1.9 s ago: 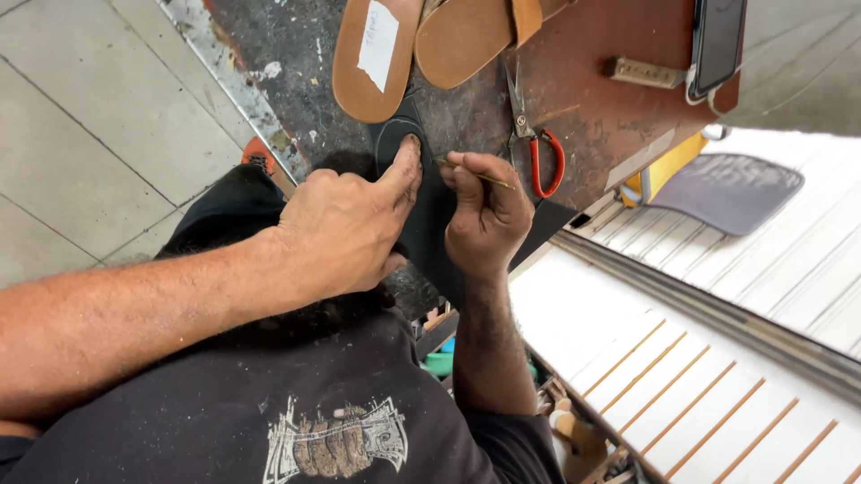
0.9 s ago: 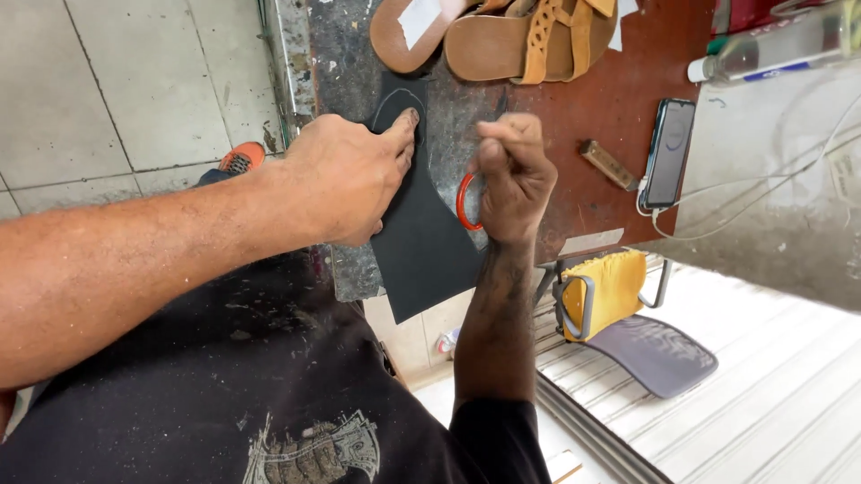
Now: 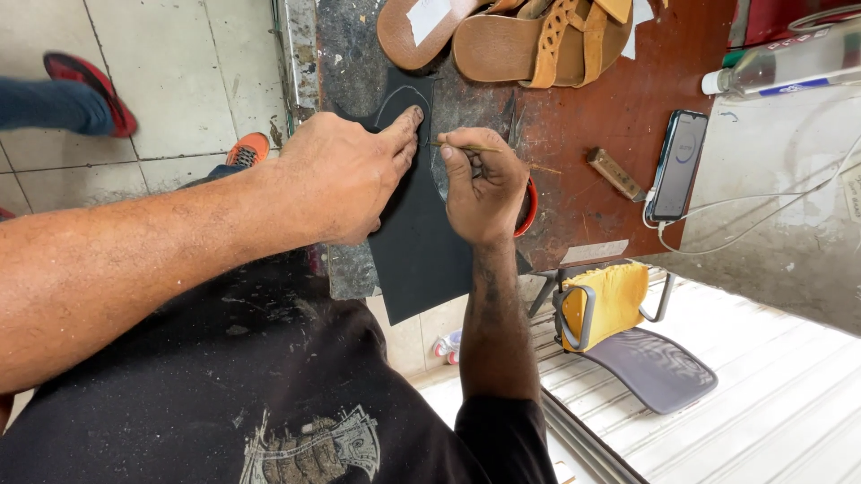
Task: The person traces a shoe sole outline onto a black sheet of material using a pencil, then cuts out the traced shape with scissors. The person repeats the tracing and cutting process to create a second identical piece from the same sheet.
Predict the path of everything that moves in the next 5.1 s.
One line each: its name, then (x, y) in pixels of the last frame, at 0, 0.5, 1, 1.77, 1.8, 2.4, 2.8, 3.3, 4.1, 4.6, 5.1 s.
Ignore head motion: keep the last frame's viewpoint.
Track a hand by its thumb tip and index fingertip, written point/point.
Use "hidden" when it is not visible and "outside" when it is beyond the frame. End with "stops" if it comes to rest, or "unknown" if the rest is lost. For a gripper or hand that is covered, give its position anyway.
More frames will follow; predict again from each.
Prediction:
thin yellow marking pencil: (467, 148) (466, 147) (469, 146) (457, 83) (455, 81) (443, 88) hidden hidden hidden (427, 89) (404, 115)
left hand: (374, 211)/(407, 141) (376, 214)/(409, 144) (378, 215)/(411, 143) (402, 220)/(415, 142) (402, 221)/(415, 142) (410, 226)/(423, 148) (413, 240)/(425, 127) (412, 223)/(401, 159) (404, 228)/(417, 144) (404, 236)/(419, 158) (403, 232)/(418, 159)
right hand: (450, 141)/(450, 136) (454, 142)/(454, 137) (453, 142)/(453, 137) (442, 81)/(441, 77) (440, 80)/(439, 76) (424, 80)/(419, 78) (417, 87)/(409, 82) (386, 103)/(383, 99) (437, 92)/(427, 81) (419, 85)/(419, 82) (392, 112)/(390, 112)

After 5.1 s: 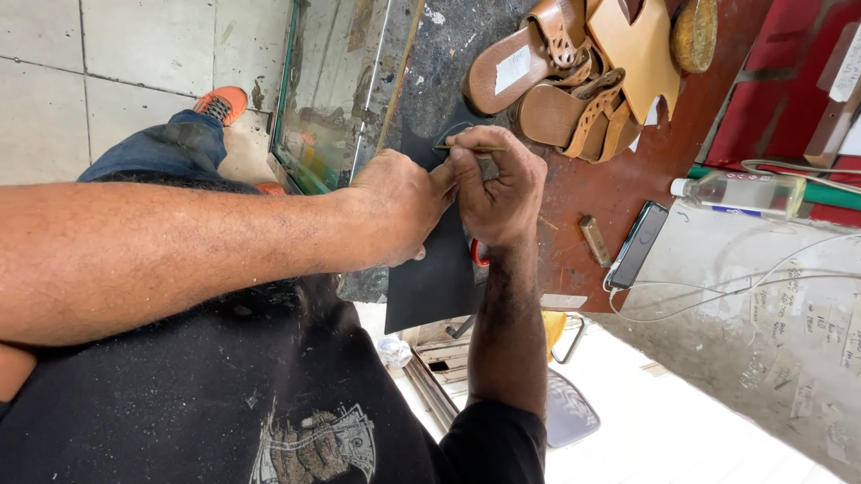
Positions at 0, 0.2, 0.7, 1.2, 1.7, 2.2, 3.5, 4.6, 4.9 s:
thin yellow marking pencil: (471, 148) (469, 150) (495, 128) (510, 135) (499, 142) (501, 149) (492, 193) (477, 187) (453, 181)
large black rubber sheet: (435, 269) (434, 269) (435, 270) (433, 272) (437, 269) (439, 264) (435, 266) (431, 249) (407, 213)
left hand: (418, 245)/(449, 183) (419, 245)/(445, 183) (415, 245)/(448, 184) (416, 245)/(453, 177) (412, 248)/(447, 178) (414, 244)/(447, 173) (409, 256)/(456, 169) (392, 166)/(489, 127) (384, 140)/(485, 120)
right hand: (460, 142)/(460, 142) (459, 143)/(456, 144) (489, 120)/(489, 120) (506, 128)/(506, 130) (505, 136)/(505, 136) (512, 146)/(512, 144) (502, 193)/(503, 193) (497, 196)/(494, 195) (457, 166)/(457, 162)

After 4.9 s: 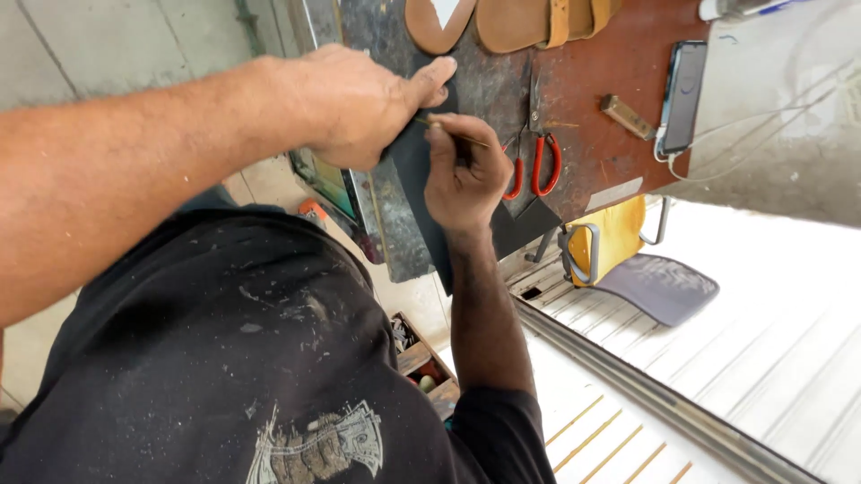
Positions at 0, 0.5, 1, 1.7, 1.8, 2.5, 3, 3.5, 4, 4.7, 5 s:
thin yellow marking pencil: (455, 132) (519, 116) (571, 103) (571, 103) (571, 103) (571, 103) (571, 103) hidden hidden hidden hidden
red-handled scissors: (531, 129) (531, 129) (543, 112) (567, 248) (540, 252) (584, 265) (365, 394) (265, 392) (265, 361) (269, 360) (270, 353)
large black rubber sheet: (420, 188) (448, 196) (474, 200) (463, 194) (464, 192) (441, 276) (416, 239) (390, 265) (359, 291) (371, 281) (358, 274)
left hand: (369, 136)/(452, 65) (390, 119)/(445, 96) (463, 104)/(456, 107) (406, 123)/(438, 59) (400, 120)/(444, 69) (298, 229)/(346, 187) (297, 258)/(300, 246) (283, 302)/(265, 290) (287, 317)/(287, 315) (294, 324)/(292, 318) (284, 323)/(286, 321)
right hand: (443, 126)/(441, 122) (560, 116)/(569, 86) (516, 160)/(535, 142) (520, 254)/(553, 249) (502, 252)/(524, 248) (544, 272)/(575, 249) (382, 451)/(333, 390) (264, 408)/(246, 370) (256, 368)/(240, 344) (253, 338)/(246, 343) (239, 336)/(255, 336)

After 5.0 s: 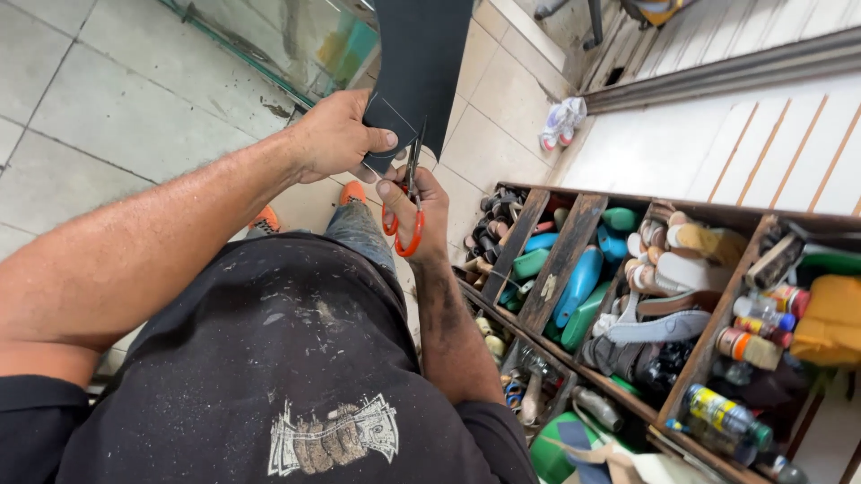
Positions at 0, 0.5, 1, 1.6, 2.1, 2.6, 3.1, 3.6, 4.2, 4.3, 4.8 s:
red-handled scissors: (410, 180) (401, 169) (394, 178) (390, 178) (389, 174) (390, 176) (397, 172) (397, 154) (399, 126) (404, 114) (408, 69)
large black rubber sheet: (424, 47) (433, 21) (432, 20) (437, 19) (441, 24) (447, 24) (437, 3) (452, 14) outside outside outside
left hand: (400, 136)/(401, 137) (378, 137)/(379, 137) (361, 141)/(361, 145) (350, 141)/(348, 152) (353, 148)/(353, 158) (357, 144)/(360, 151) (344, 105)/(336, 109) (362, 128)/(355, 138) (366, 100)/(366, 103) (370, 95)/(369, 99) (374, 51)/(376, 56)
right hand: (380, 181)/(391, 178) (373, 180)/(380, 169) (371, 193)/(378, 195) (374, 189)/(384, 197) (367, 192)/(375, 198) (364, 185)/(371, 197) (376, 190)/(382, 186) (377, 169)/(377, 166) (381, 142)/(377, 136) (383, 127)/(379, 123) (384, 85)/(379, 76)

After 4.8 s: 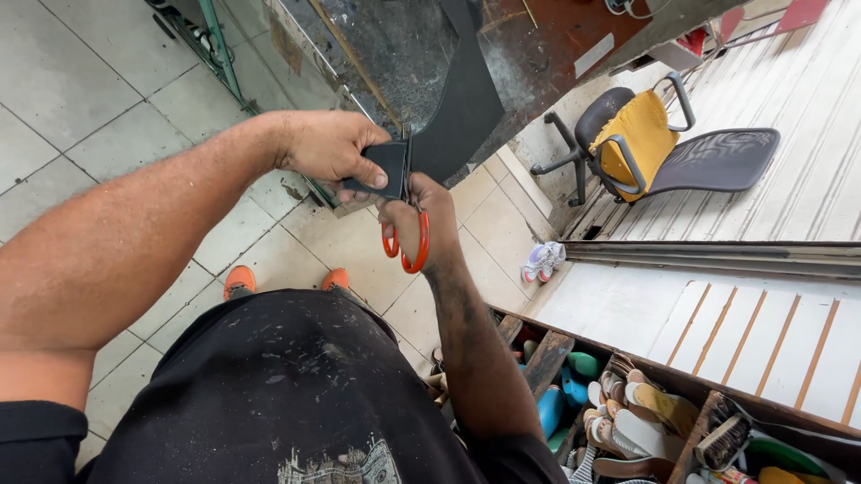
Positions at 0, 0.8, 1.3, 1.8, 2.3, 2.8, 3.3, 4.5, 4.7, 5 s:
red-handled scissors: (406, 199) (389, 120) (159, 157) (81, 160) (185, 191) (281, 203) (302, 219) (304, 245) (287, 256) (280, 261)
large black rubber sheet: (464, 105) (442, 96) stops
black heel cutout with traced outline: (385, 167) (327, 130) (125, 34) (122, 64) (117, 86) (258, 145) (272, 163) (259, 205) (257, 212) (249, 226)
left hand: (383, 181)/(383, 185) (321, 111)/(314, 54) (144, 35)/(138, 42) (110, 73)/(76, 37) (138, 96)/(135, 89) (263, 161)/(253, 105) (276, 176)/(263, 131) (252, 223)/(265, 195) (246, 226)/(259, 187) (241, 246)/(246, 161)
right hand: (384, 206)/(382, 199) (360, 141)/(372, 123) (198, 167)/(215, 168) (140, 164)/(138, 138) (201, 195)/(234, 210) (278, 203)/(282, 204) (300, 205)/(302, 224) (291, 242)/(310, 244) (279, 255)/(297, 227) (279, 275)/(298, 223)

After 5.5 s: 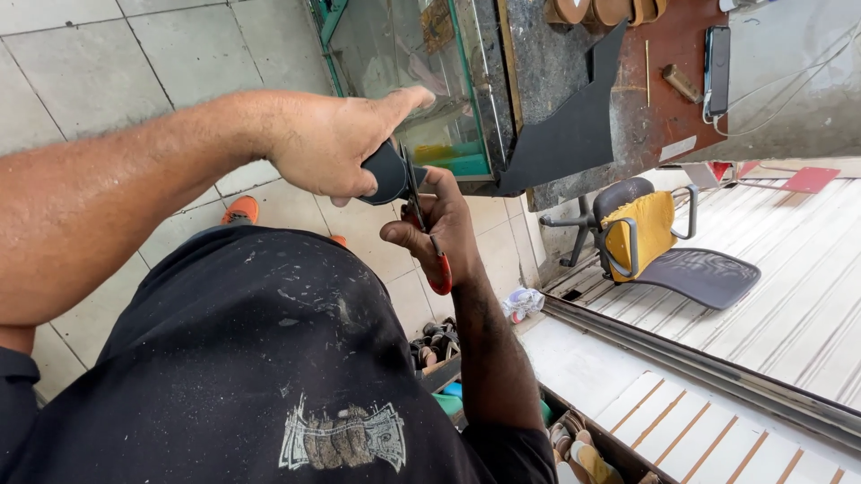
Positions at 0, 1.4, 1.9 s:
red-handled scissors: (417, 212) (615, 56) (596, 58)
black heel cutout with traced outline: (385, 175) (231, 42) outside
left hand: (374, 189)/(426, 94) (242, 54)/(244, 30) outside
right hand: (381, 227)/(403, 181) (599, 66)/(610, 71) outside

